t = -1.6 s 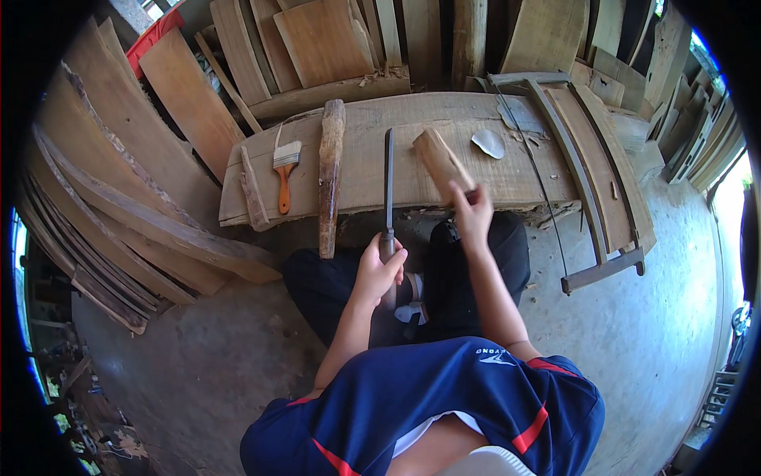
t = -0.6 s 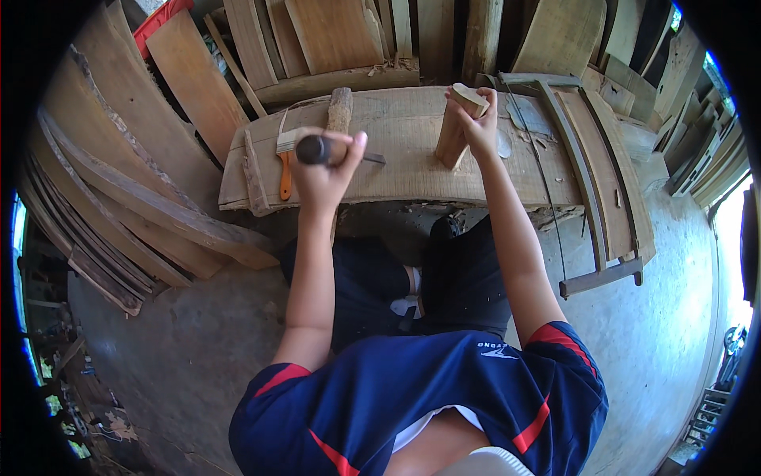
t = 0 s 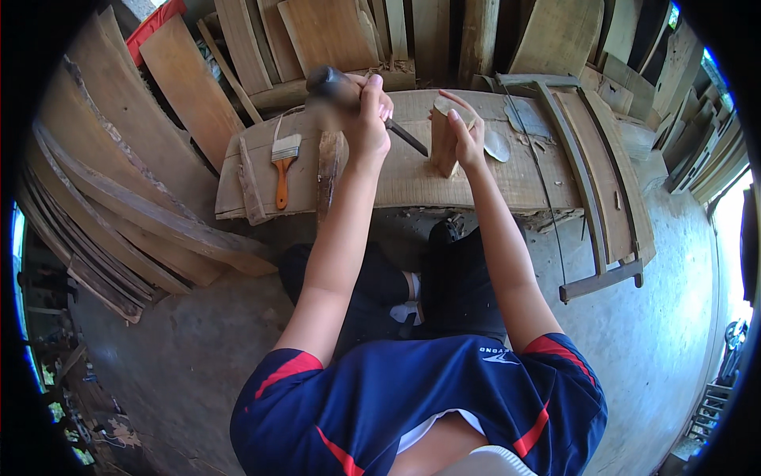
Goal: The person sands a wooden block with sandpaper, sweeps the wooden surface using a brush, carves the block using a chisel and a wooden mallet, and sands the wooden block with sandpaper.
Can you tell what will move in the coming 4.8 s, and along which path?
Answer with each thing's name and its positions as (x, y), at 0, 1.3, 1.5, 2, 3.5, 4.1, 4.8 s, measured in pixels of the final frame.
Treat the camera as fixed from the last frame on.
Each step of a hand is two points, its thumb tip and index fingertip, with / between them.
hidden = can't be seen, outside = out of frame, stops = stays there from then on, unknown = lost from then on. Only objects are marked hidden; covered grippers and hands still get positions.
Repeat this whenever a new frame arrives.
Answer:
chisel with dark wooden handle: (369, 109) (370, 103) (389, 102) (380, 95) (400, 99) (382, 97) (373, 99)
left hand: (377, 76)/(367, 89) (379, 76)/(367, 84) (402, 80)/(393, 89) (402, 72)/(388, 79) (415, 84)/(409, 91) (405, 76)/(398, 87) (394, 74)/(383, 84)
right hand: (449, 111)/(442, 95) (457, 115)/(448, 99) (454, 117)/(445, 100) (456, 114)/(443, 99) (455, 116)/(445, 99) (457, 115)/(451, 100) (458, 115)/(457, 99)

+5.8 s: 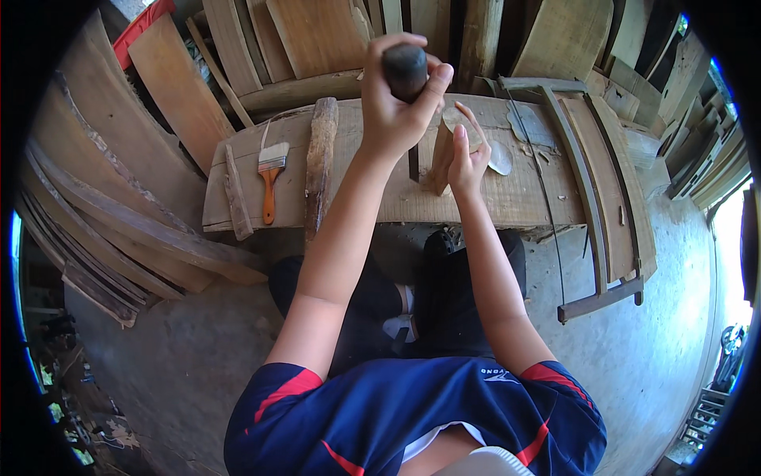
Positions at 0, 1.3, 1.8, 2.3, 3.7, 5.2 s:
chisel with dark wooden handle: (408, 95) (413, 118) (439, 113) (415, 127) (415, 136) (395, 168)
left hand: (446, 67)/(420, 50) (384, 67)/(422, 82) (438, 90)/(449, 102) (368, 79)/(407, 81) (380, 99)/(419, 101) (344, 164)/(382, 128)
right hand: (459, 126)/(460, 106) (471, 123)/(454, 102) (462, 127)/(443, 107) (472, 119)/(446, 103) (461, 126)/(452, 108) (451, 130)/(453, 115)

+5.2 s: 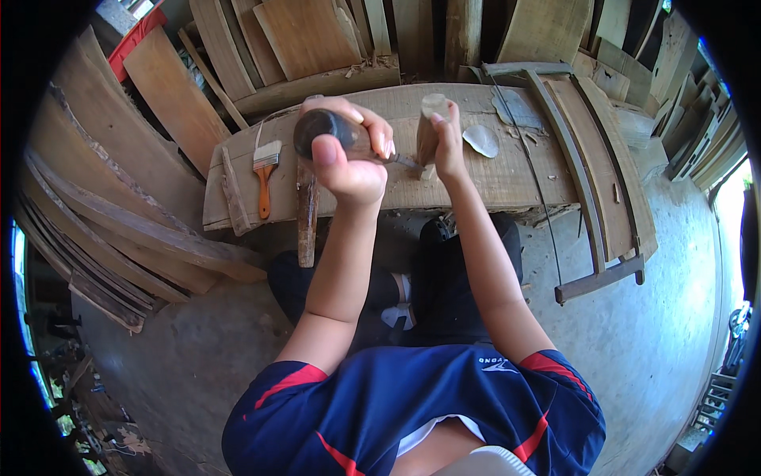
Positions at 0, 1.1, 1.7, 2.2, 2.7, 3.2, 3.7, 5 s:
short wooden block: (428, 136) (431, 135) (428, 153) (429, 166) stops
chisel with dark wooden handle: (359, 145) (385, 110) (391, 103) (410, 90) (427, 84) (440, 102) (449, 113) (546, 150)
wooden club mallet: (307, 193) (307, 193) (307, 193) (307, 193) (307, 193) (307, 193) (307, 169) (311, 125)
left hand: (308, 143)/(350, 113) (362, 76)/(395, 80) (391, 88)/(413, 86) (422, 88)/(429, 88) (447, 64)/(445, 80) (427, 107)/(396, 65) (317, 200)/(294, 197) (287, 191)/(267, 183)
right hand: (432, 116)/(434, 102) (441, 116)/(437, 102) (437, 117)/(436, 102) (437, 119)/(437, 100) (448, 117)/(440, 52) (412, 115)/(409, 82) (408, 88)/(424, 112) (548, 106)/(544, 127)

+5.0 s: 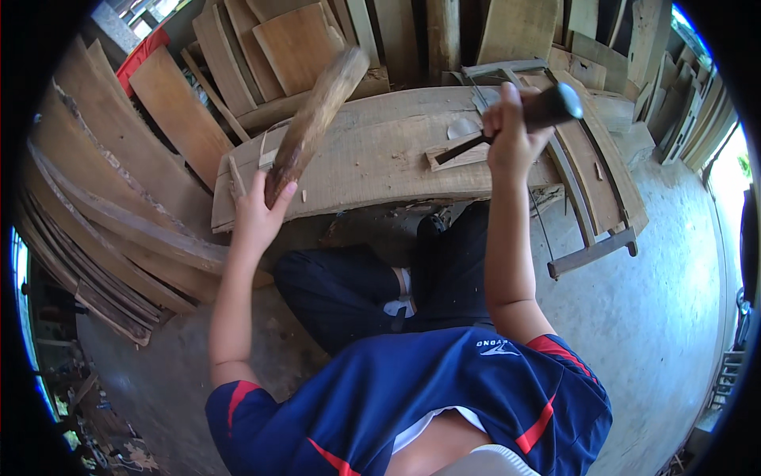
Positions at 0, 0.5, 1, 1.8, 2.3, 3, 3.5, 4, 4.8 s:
short wooden block: (461, 152) (461, 152) (461, 152) (454, 159) (422, 172) (396, 172) (392, 165) (395, 165) (397, 159)
chisel with dark wooden handle: (509, 124) (534, 183) (361, 250) (329, 232) (321, 174) (312, 172) stops
wooden club mallet: (312, 125) (291, 164) (292, 184) stops
round sandpaper piece: (463, 129) (463, 129) (463, 129) (463, 129) (463, 129) (453, 144) (421, 155) (399, 181) (401, 141)
left hand: (292, 184)/(273, 180) (303, 197)/(288, 199) (358, 233)/(371, 227) (337, 233)/(327, 211) (337, 198)/(333, 182) (347, 205)/(344, 195) (407, 193)/(392, 167) (404, 195)/(395, 170) (407, 194)/(400, 168)
right hand: (505, 87)/(506, 106) (556, 158)/(555, 171) (371, 300)/(358, 269) (477, 178)/(488, 149) (425, 202)/(451, 178) (443, 165)/(460, 141) (427, 162)/(425, 152) (413, 198)/(411, 181) (410, 160)/(409, 153)

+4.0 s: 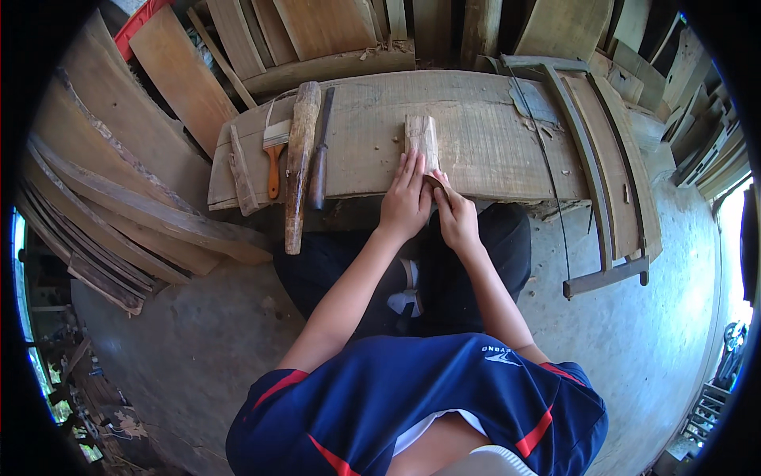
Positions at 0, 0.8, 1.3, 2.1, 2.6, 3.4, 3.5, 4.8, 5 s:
round sandpaper piece: (434, 180) (441, 129) (440, 127) (439, 127) (429, 113) hidden hidden (444, 132) (441, 136)
right hand: (438, 189)/(437, 170) (438, 147)/(437, 137) (434, 139)/(434, 131) (437, 140)/(438, 128) (429, 127)/(430, 122) (422, 159)/(438, 138) (425, 164)/(440, 141) (439, 157)/(433, 142) (438, 161)/(431, 148)

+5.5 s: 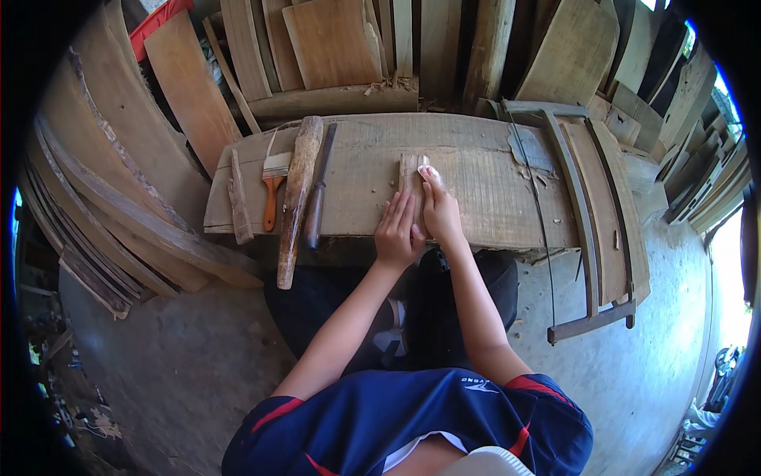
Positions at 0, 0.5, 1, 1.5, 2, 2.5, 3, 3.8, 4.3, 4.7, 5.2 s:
round sandpaper piece: (429, 175) (430, 161) (431, 195) (431, 214) (427, 197) (427, 181) (427, 162) (431, 198) (428, 180) (428, 191) (430, 217)
right hand: (428, 186)/(424, 173) (416, 170)/(415, 161) (426, 203)/(424, 190) (425, 222)/(425, 206) (421, 202)/(421, 194) (423, 189)/(421, 181) (422, 170)/(422, 167) (430, 205)/(428, 197) (428, 188)/(427, 183) (427, 201)/(424, 191) (426, 226)/(424, 211)

